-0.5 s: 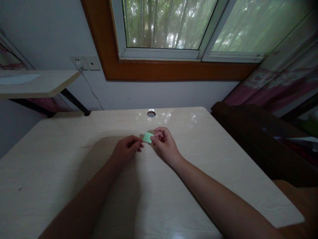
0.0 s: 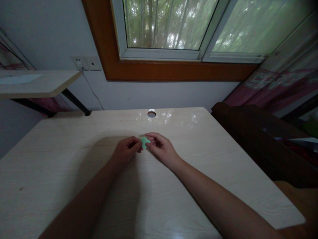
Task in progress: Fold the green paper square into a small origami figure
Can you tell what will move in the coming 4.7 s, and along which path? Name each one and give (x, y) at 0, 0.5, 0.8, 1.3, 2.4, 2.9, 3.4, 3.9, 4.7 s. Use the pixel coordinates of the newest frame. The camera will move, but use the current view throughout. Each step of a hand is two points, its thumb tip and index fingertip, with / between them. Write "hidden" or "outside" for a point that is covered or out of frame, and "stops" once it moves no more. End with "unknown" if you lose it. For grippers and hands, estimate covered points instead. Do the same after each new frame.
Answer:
folded green paper: (145, 142) (145, 144) (145, 143) (145, 143) (144, 143) (145, 143) (147, 144) (146, 148) (144, 141)
left hand: (141, 144)/(142, 148) (141, 145)/(142, 149) (142, 145)/(142, 149) (143, 145)/(143, 146) (141, 142)/(140, 143) (144, 146)/(143, 141) (143, 146)/(144, 143) (142, 150)/(145, 146) (140, 145)/(141, 141)
right hand: (148, 144)/(146, 136) (148, 144)/(144, 139) (149, 143)/(147, 139) (148, 144)/(147, 143) (146, 145)/(147, 140) (150, 142)/(152, 134) (151, 141)/(153, 134) (149, 142)/(153, 136) (147, 147)/(146, 144)

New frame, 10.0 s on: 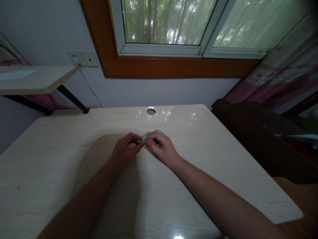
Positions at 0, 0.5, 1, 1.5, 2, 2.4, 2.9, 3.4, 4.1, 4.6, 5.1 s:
left hand: (143, 145)/(141, 141) (142, 145)/(142, 142) (141, 144)/(141, 143) (141, 142)/(139, 139) (142, 143)/(140, 136) (144, 145)/(142, 142) (144, 144)/(142, 148) stops
right hand: (147, 142)/(146, 142) (147, 142)/(147, 143) (147, 143)/(147, 143) (148, 142)/(148, 138) (147, 141)/(148, 137) (147, 142)/(148, 137) (148, 142)/(149, 135) (148, 142)/(149, 137) (147, 142)/(148, 138) (149, 139)/(147, 140) (148, 141)/(147, 143)

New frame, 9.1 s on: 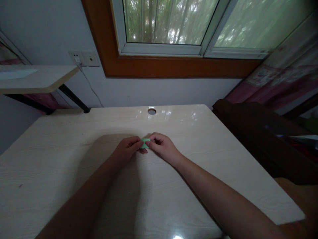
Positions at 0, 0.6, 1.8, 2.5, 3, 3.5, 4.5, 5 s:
left hand: (143, 143)/(144, 150) (145, 146)/(144, 151) (145, 145)/(143, 152) (143, 144)/(143, 149) (143, 142)/(142, 147) (145, 145)/(142, 148) (142, 141)/(142, 146) (142, 140)/(141, 144)

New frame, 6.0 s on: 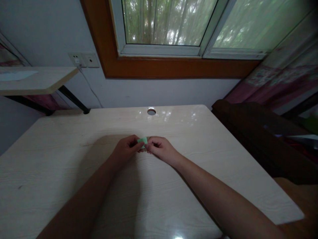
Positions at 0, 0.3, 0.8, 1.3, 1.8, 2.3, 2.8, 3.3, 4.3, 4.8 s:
left hand: (143, 143)/(142, 146) (144, 145)/(141, 149) (140, 140)/(139, 144) (143, 143)/(142, 147) (140, 142)/(141, 148) (142, 142)/(141, 147) (140, 141)/(141, 146) (143, 144)/(141, 148) (142, 142)/(142, 146) (140, 141)/(139, 139)
right hand: (146, 146)/(148, 151) (145, 147)/(148, 150) (150, 143)/(150, 144) (146, 145)/(146, 148) (147, 146)/(147, 149) (147, 147)/(147, 149) (147, 146)/(148, 148) stops

